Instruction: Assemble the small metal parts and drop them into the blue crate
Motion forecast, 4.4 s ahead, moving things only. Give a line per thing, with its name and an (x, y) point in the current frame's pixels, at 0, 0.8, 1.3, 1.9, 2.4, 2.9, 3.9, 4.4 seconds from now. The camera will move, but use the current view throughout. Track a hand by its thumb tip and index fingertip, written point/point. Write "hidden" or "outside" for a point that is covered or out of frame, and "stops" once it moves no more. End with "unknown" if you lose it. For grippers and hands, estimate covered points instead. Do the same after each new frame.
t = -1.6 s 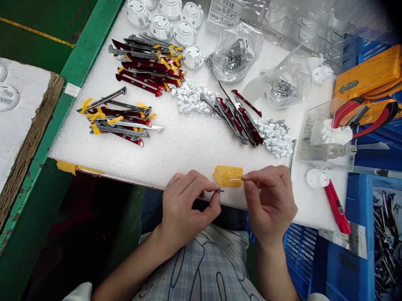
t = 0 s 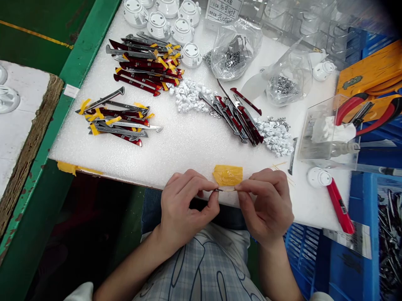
slim red and silver metal part: (217, 191) (214, 189) (222, 194) (225, 196) (224, 195) (224, 195) (224, 195) (241, 225)
wooden toothpick: (230, 190) (262, 175) stops
thin metal rod with black end: (369, 147) (369, 147) (397, 144) (292, 195) (280, 194) (278, 195) outside outside
left hand: (207, 185)/(216, 191) (207, 184)/(216, 192) (214, 187)/(226, 198) (216, 191)/(225, 200) (216, 190)/(223, 199) (216, 191)/(224, 198) (217, 188)/(226, 197) (232, 216)/(247, 231)
right hand: (239, 188)/(235, 189) (309, 173)/(314, 172) (395, 138)/(380, 148) (351, 193)/(321, 197) (318, 185)/(296, 192) (319, 185)/(299, 193) outside (248, 229)/(258, 225)

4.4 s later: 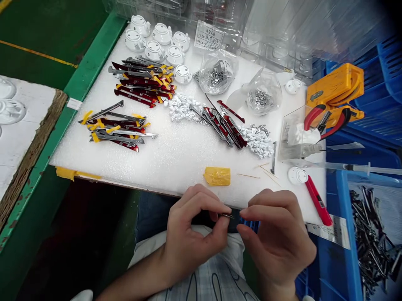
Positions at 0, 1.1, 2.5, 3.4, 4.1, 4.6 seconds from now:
slim red and silver metal part: (226, 216) (226, 206) (236, 213) (233, 213) (233, 224) (234, 224)
left hand: (219, 209)/(230, 220) (220, 201)/(229, 209) (235, 208)/(240, 214) (230, 205)/(235, 211) (244, 219)/(239, 223) (246, 223)/(237, 221)
right hand: (233, 221)/(240, 214) (235, 212)/(236, 205) (232, 211)/(233, 213) (234, 214)/(235, 213) (230, 222)/(229, 218) (233, 217)/(224, 211)

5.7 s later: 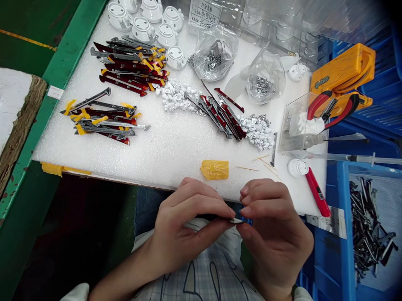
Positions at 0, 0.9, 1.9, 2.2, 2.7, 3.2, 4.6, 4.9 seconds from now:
slim red and silver metal part: (235, 221) (233, 209) (229, 215) (230, 212) (389, 235) hidden (221, 192) (228, 199)
left hand: (238, 215)/(234, 223) (232, 207)/(229, 210) (235, 210)/(236, 220) (232, 205)/(238, 211) (217, 192)/(228, 193) (217, 191)/(229, 196) (218, 187)/(221, 190) (224, 195)/(227, 201)
right hand: (235, 220)/(238, 216) (241, 212)/(242, 208) (229, 208)/(218, 202) (230, 206)/(222, 201) (376, 228)/(376, 228) unknown

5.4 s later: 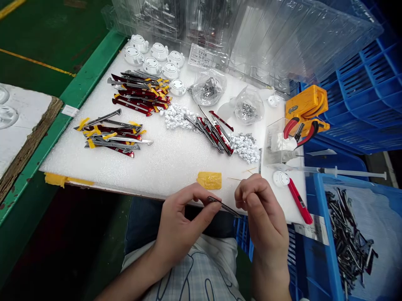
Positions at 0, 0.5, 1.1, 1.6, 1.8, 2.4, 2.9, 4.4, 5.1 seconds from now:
slim red and silver metal part: (224, 206) (222, 207) (223, 215) (229, 217) (231, 225) (231, 231) (239, 228) (207, 206) (206, 203)
left hand: (217, 201)/(219, 208) (216, 200)/(216, 206) (217, 206)/(217, 213) (227, 216)/(234, 227) (237, 217)/(241, 226) (247, 227)/(252, 225) (249, 229)/(249, 231) (211, 202)/(207, 213) (207, 202)/(207, 207)
right hand: (249, 192)/(243, 207) (318, 213)/(308, 235) (304, 226)/(302, 252) (244, 225)/(243, 220) (222, 225)/(213, 225) (214, 230)/(209, 246) (222, 249)/(209, 262) (265, 185)/(261, 185) (239, 182)/(235, 183)

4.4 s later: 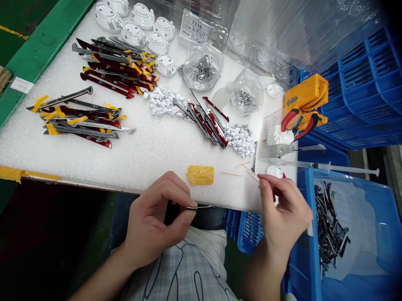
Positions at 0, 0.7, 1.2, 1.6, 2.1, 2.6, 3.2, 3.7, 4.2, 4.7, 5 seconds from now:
slim red and silver metal part: (196, 207) (195, 201) (195, 202) (196, 202) (197, 202) (197, 202) (198, 198) stops
wooden toothpick: (231, 174) (226, 175) (207, 173) (207, 173) (206, 173) (205, 174) (217, 182) (211, 194) stops
left hand: (200, 202)/(195, 215) (196, 200)/(195, 207) (198, 201)/(194, 209) (198, 200)/(195, 209) (198, 200)/(195, 208) (198, 199)/(196, 208) (199, 196)/(200, 203) stops
right hand: (259, 181)/(254, 181) (232, 177)/(228, 179) (215, 173)/(207, 174) (215, 172)/(207, 172) (213, 172)/(207, 174) (213, 173)/(206, 175) (223, 179)/(218, 181) (223, 190)/(214, 193) (220, 192)/(212, 193) (221, 192)/(214, 195) (222, 194)/(216, 195)

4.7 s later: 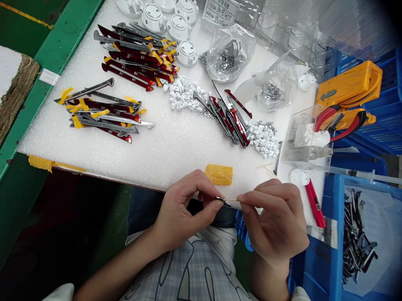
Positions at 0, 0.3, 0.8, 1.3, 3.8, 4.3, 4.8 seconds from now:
wooden toothpick: (232, 199) (234, 200) (233, 199) (237, 198) (250, 170) stops
thin metal rod with black end: (340, 152) (340, 152) (340, 152) (340, 152) (386, 156) (367, 152) (337, 207)
right hand: (244, 195)/(239, 199) (244, 197)/(240, 200) (244, 196)/(239, 198) (249, 194)/(246, 197) (363, 149)/(341, 158) (368, 152)/(350, 161) (383, 200)/(321, 201)

